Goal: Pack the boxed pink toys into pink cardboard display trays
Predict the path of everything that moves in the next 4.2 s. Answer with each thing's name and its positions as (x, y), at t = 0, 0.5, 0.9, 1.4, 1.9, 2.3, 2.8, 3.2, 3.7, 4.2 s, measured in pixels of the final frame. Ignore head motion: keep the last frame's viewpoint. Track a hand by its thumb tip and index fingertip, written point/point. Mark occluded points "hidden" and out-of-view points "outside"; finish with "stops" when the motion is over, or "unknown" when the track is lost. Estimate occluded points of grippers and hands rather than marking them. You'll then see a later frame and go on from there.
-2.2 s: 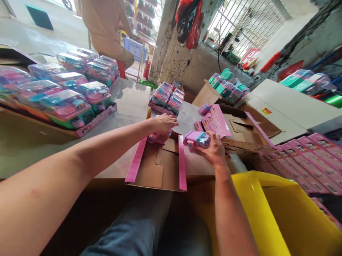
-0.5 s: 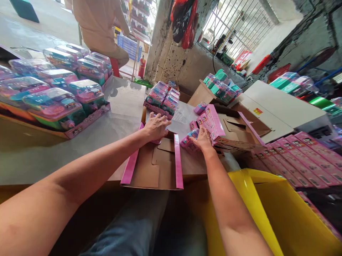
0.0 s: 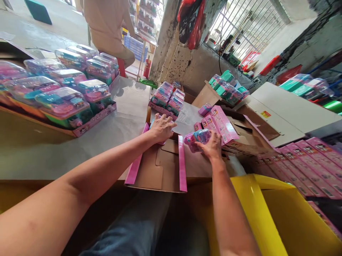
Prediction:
pink and purple boxed toy: (161, 133) (160, 134) (161, 133) (160, 132) (158, 133) (156, 132) (157, 129) (159, 128) (158, 127) (158, 131)
pink and purple boxed toy: (198, 139) (188, 136) (184, 134) (183, 134) (183, 134) (180, 134) (181, 131) stops
pink cardboard display tray: (221, 126) (231, 133) (210, 142) stops
left hand: (173, 132)/(175, 127) (173, 132)/(178, 124) (174, 133)/(173, 131) (173, 131)/(173, 128) (168, 131)/(171, 128) (169, 131)/(171, 127) (171, 131)/(172, 127) (169, 130)/(175, 122) (161, 152)/(165, 150) (163, 131)/(171, 117)
right hand: (196, 142)/(208, 130) (191, 141)/(199, 130) (181, 138)/(185, 124) (173, 138)/(170, 131) (171, 140)/(171, 131) (168, 141)/(164, 138) (166, 142)/(163, 141) (166, 143)/(162, 137) (166, 144)/(162, 139) (168, 145)/(163, 140)

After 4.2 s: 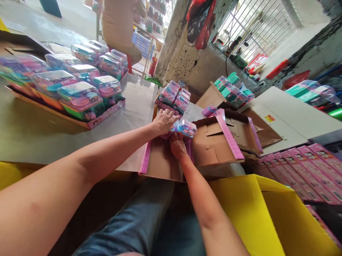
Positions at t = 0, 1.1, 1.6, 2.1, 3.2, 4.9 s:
pink cardboard display tray: (165, 156) (170, 152) (167, 151) (168, 149) (165, 150) (178, 152)
pink and purple boxed toy: (165, 128) (165, 122) (164, 123) (169, 119) (165, 121) (180, 124)
pink and purple boxed toy: (186, 129) (186, 129) (186, 129) (186, 129) (185, 129) (201, 133)
left hand: (170, 128)/(179, 116) (173, 126)/(180, 114) (150, 140)/(153, 132) (190, 133)/(195, 119) (184, 130)/(193, 119) (190, 149)/(190, 131)
right hand: (173, 142)/(169, 138) (174, 143)/(172, 137) (173, 144)/(170, 144) (170, 143)/(167, 143) (172, 142)/(169, 140) (191, 165)/(188, 153)

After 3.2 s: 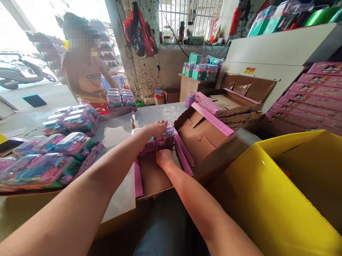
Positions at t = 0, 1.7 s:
pink and purple boxed toy: (144, 140) (133, 146)
left hand: (164, 138)/(169, 122) (157, 163)/(151, 143)
right hand: (160, 156)/(159, 154) (174, 177)/(168, 165)

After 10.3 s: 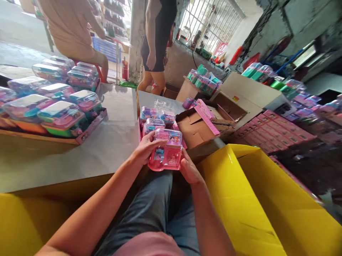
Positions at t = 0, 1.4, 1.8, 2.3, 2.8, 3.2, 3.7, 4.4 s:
pink cardboard display tray: (155, 141) (155, 141) (155, 141) (155, 141) (160, 146) stops
pink toy case with clear lid: (153, 127) (153, 126) (153, 133) stops
pink toy case with clear lid: (166, 149) (183, 137) (175, 129) (172, 130) (172, 131) (176, 131) (174, 130) (173, 129)
left hand: (169, 140)/(168, 131) (176, 133)/(175, 125) (173, 132)/(172, 118) (171, 132)/(176, 117) (172, 133)/(177, 120) (171, 134)/(177, 121) (159, 136)/(166, 121) (159, 135)/(166, 120)
right hand: (182, 156)/(174, 144) (183, 142)/(187, 134) (176, 132)/(179, 126) (176, 141)/(176, 135) (178, 138)/(177, 136) (175, 137)/(176, 127) (166, 141)/(159, 141) (167, 146)/(160, 142)

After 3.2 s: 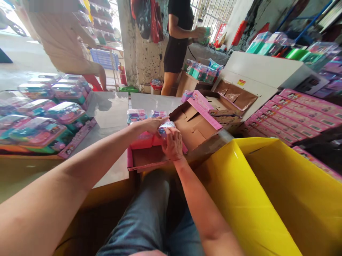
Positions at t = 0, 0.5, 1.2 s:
left hand: (161, 137)/(167, 121) (148, 141)/(155, 123) (148, 139)/(154, 121)
right hand: (165, 139)/(165, 128) (157, 145)/(150, 146) (159, 150)/(151, 146)

